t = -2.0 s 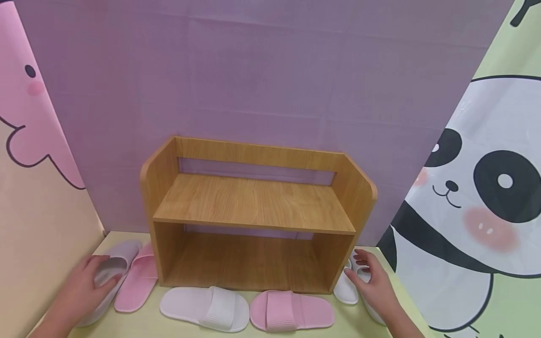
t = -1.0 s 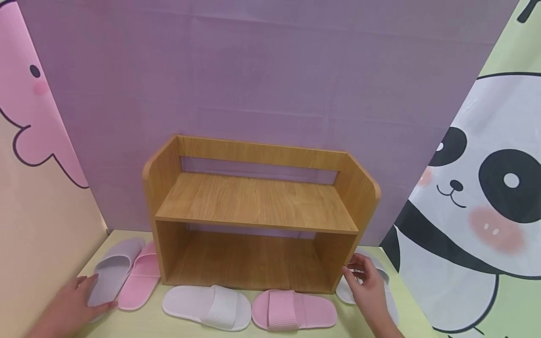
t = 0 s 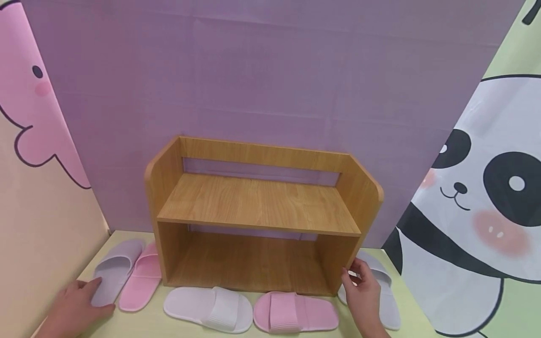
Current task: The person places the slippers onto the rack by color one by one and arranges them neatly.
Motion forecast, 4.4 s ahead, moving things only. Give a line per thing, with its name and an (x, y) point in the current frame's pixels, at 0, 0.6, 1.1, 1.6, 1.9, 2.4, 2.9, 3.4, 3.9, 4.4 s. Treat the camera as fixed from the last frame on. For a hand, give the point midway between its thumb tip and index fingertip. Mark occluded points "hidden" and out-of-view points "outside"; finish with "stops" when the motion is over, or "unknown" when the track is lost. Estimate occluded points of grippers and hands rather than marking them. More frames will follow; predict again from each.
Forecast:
lavender slipper: (115, 272) (113, 271) (111, 269) (111, 262) (111, 258) (111, 253) (111, 242) (110, 232) (109, 217) (111, 204)
left hand: (123, 286) (122, 284) (121, 279) (121, 276) (121, 273) (121, 268) (122, 260) (123, 252) (122, 240) (126, 228)

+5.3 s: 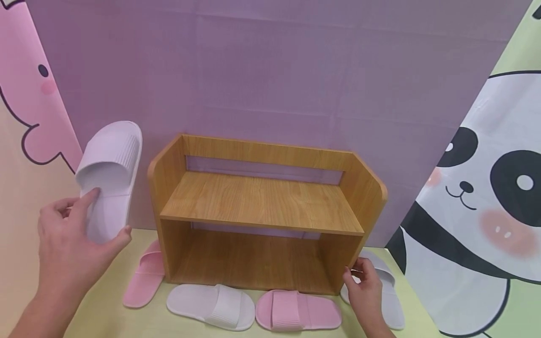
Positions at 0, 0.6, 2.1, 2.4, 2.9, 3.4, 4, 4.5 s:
lavender slipper: (109, 181) (139, 169) (206, 187) (207, 190) (205, 194) (206, 195) (206, 195) (202, 199)
left hand: (130, 211) (156, 202) (215, 204) (216, 206) (214, 208) (214, 207) stops

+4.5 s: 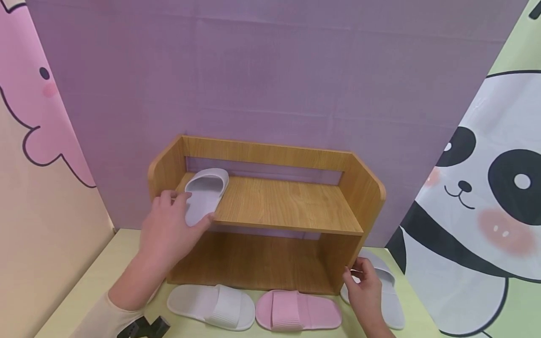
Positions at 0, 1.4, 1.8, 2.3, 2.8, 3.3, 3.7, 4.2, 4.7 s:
left hand: (213, 204) (168, 233) (174, 238) (179, 242) stops
right hand: (354, 261) (354, 261) (354, 261) (354, 261) (354, 261) (365, 263) (383, 272) (387, 282) (386, 291)

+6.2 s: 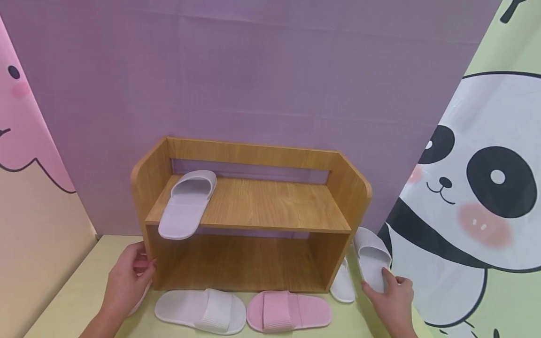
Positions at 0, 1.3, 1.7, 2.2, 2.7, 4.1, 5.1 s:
lavender slipper: (374, 260) (388, 227) (397, 214) (398, 203) (389, 196) (297, 195) (247, 196)
right hand: (380, 273) (389, 245) (396, 234) (397, 228) (390, 223) (311, 220) (263, 214)

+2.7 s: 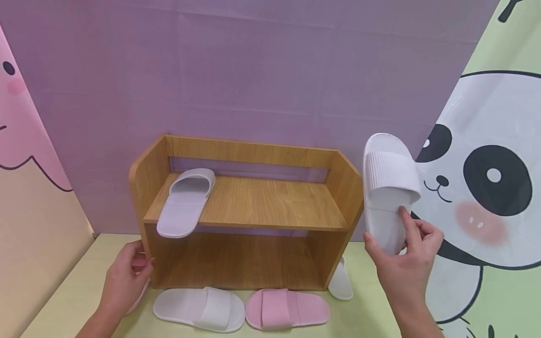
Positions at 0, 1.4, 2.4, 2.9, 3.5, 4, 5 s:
lavender slipper: (390, 193) (299, 192) (248, 194) (241, 198) (238, 200) (236, 200) (228, 203)
right hand: (388, 221) (309, 218) (262, 212) (253, 212) (249, 213) (243, 219) (234, 224)

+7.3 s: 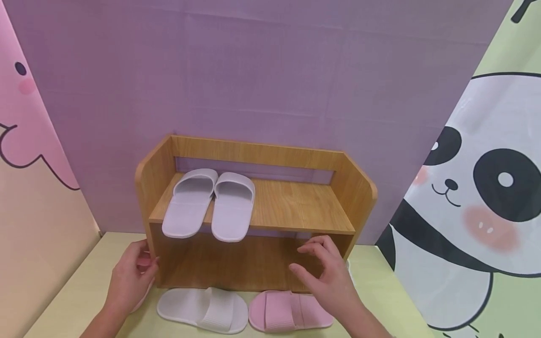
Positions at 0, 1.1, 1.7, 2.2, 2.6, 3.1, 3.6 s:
white slipper: (348, 268) (348, 268) (348, 268) (348, 281) (347, 280) (350, 282) (351, 282)
right hand: (303, 256) (349, 276) (350, 278) (347, 277) (346, 279) (354, 289) (353, 286)

